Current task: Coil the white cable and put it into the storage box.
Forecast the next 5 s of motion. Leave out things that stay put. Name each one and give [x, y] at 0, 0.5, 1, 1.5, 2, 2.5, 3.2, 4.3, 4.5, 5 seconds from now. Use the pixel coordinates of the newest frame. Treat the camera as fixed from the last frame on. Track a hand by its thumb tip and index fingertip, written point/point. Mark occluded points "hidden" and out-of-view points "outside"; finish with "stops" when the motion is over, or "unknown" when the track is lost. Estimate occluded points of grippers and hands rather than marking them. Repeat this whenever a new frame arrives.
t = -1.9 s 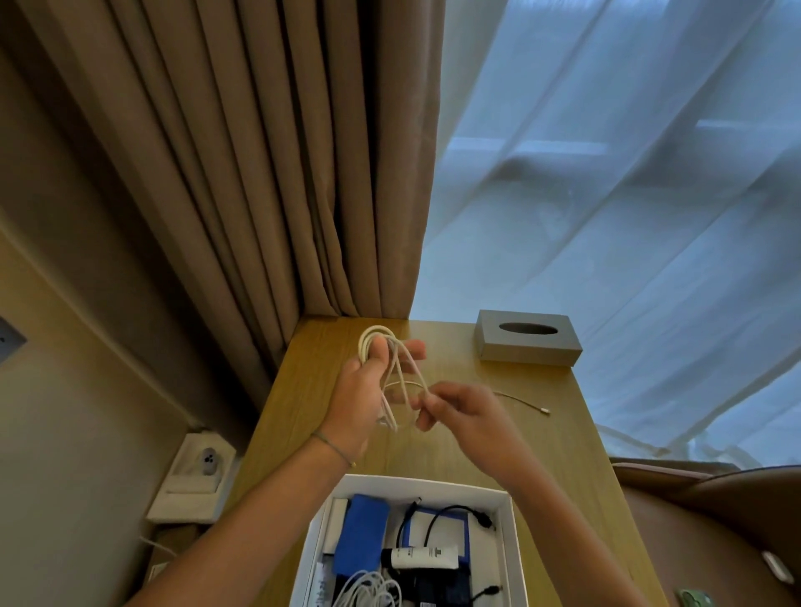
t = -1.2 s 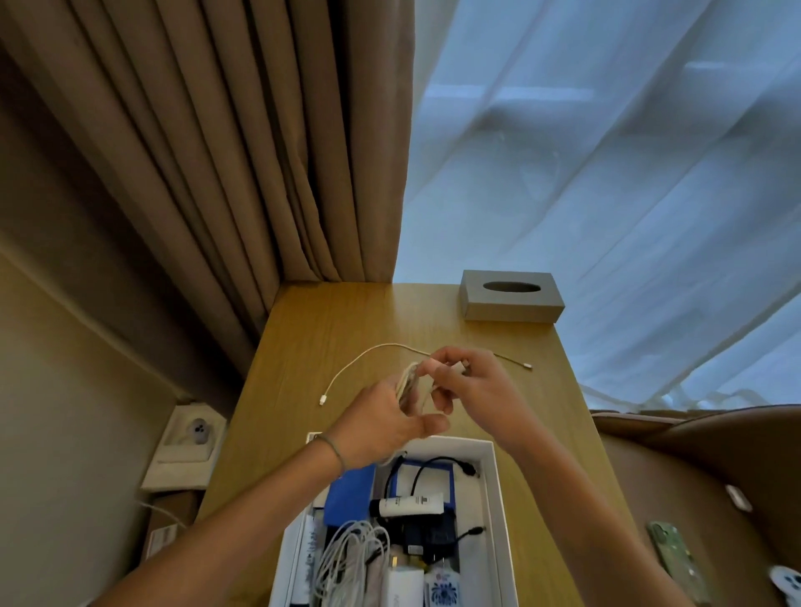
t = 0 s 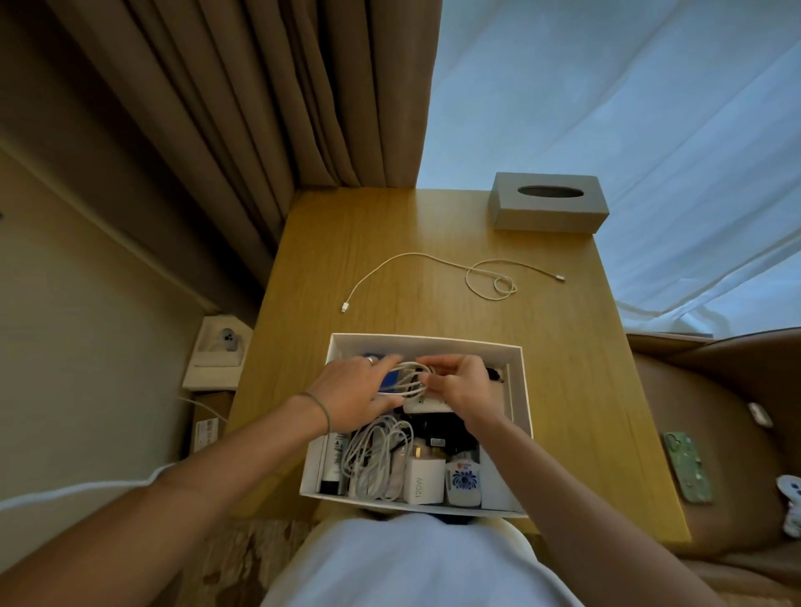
thick white cable: [405, 378] [407, 379] [428, 390] [430, 377] stops
thin white cable: [466, 269] [466, 269] [466, 269] [466, 269] [539, 224] [530, 234] [606, 99] outside outside [322, 124]
left hand: [404, 394]/[403, 350] [394, 393]/[396, 353] [448, 393]/[439, 356] [496, 286]/[497, 291] [508, 284]/[511, 289] [512, 280]/[503, 282] [513, 173]/[509, 198] [457, 213]/[459, 241] [420, 171]/[438, 216] [358, 160]/[389, 194]
right hand: [418, 379]/[416, 364] [422, 377]/[425, 373] [465, 358]/[454, 346] [532, 296]/[522, 284] [555, 294]/[547, 285] [553, 299]/[549, 290] [518, 222]/[528, 190] [430, 175]/[427, 196] [437, 164]/[438, 199] [393, 279]/[388, 313]

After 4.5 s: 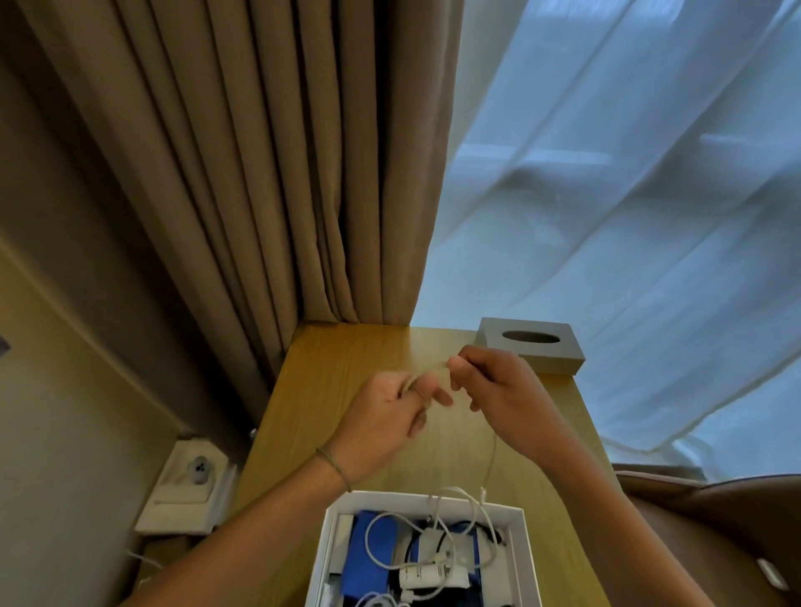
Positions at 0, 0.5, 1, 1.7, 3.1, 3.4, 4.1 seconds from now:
thick white cable: [432, 533] [432, 533] [432, 533] [432, 533] [432, 533] [411, 546] [424, 548]
thin white cable: [425, 382] [387, 397] [432, 478] [429, 554] outside outside [369, 604]
left hand: [435, 368]/[448, 399] [379, 347]/[403, 374] [459, 466]/[441, 483] [427, 525]/[447, 535] [403, 581]/[408, 561] [403, 572]/[405, 563] outside/[461, 571]
right hand: [447, 358]/[449, 388] [405, 453]/[399, 490] [453, 483]/[451, 482] [449, 531]/[449, 539] [447, 513]/[443, 521] outside [484, 600]/[479, 597]

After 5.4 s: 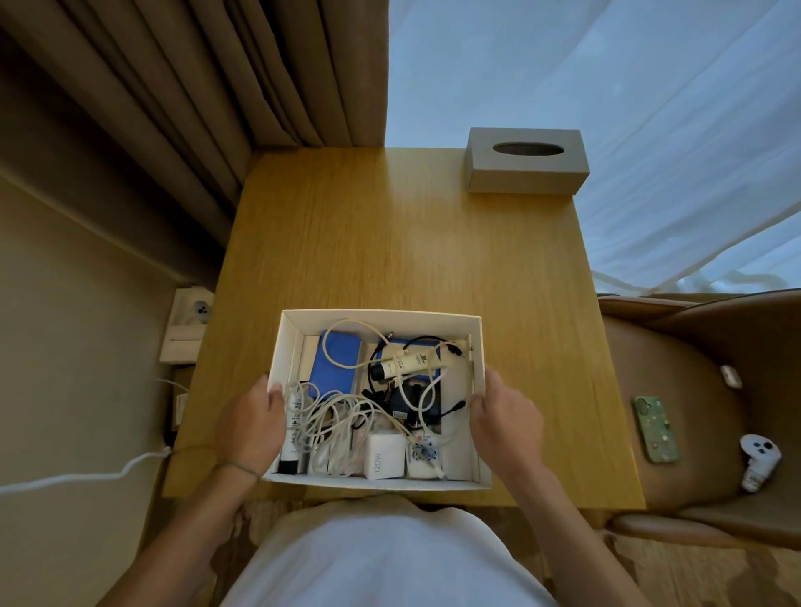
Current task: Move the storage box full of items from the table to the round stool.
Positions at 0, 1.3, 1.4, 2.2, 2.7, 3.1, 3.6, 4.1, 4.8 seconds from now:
thick white cable: [394, 363] [510, 551] outside hidden hidden hidden hidden hidden hidden
thin white cable: [357, 413] [431, 490] [445, 530] outside outside hidden hidden hidden outside
white storage box with items: [379, 398] [467, 523] [481, 571] outside outside hidden hidden hidden outside
left hand: [276, 383]/[280, 409] [406, 391]/[382, 417] [428, 421]/[403, 446] outside outside unknown
right hand: [485, 390]/[479, 382] outside outside outside unknown

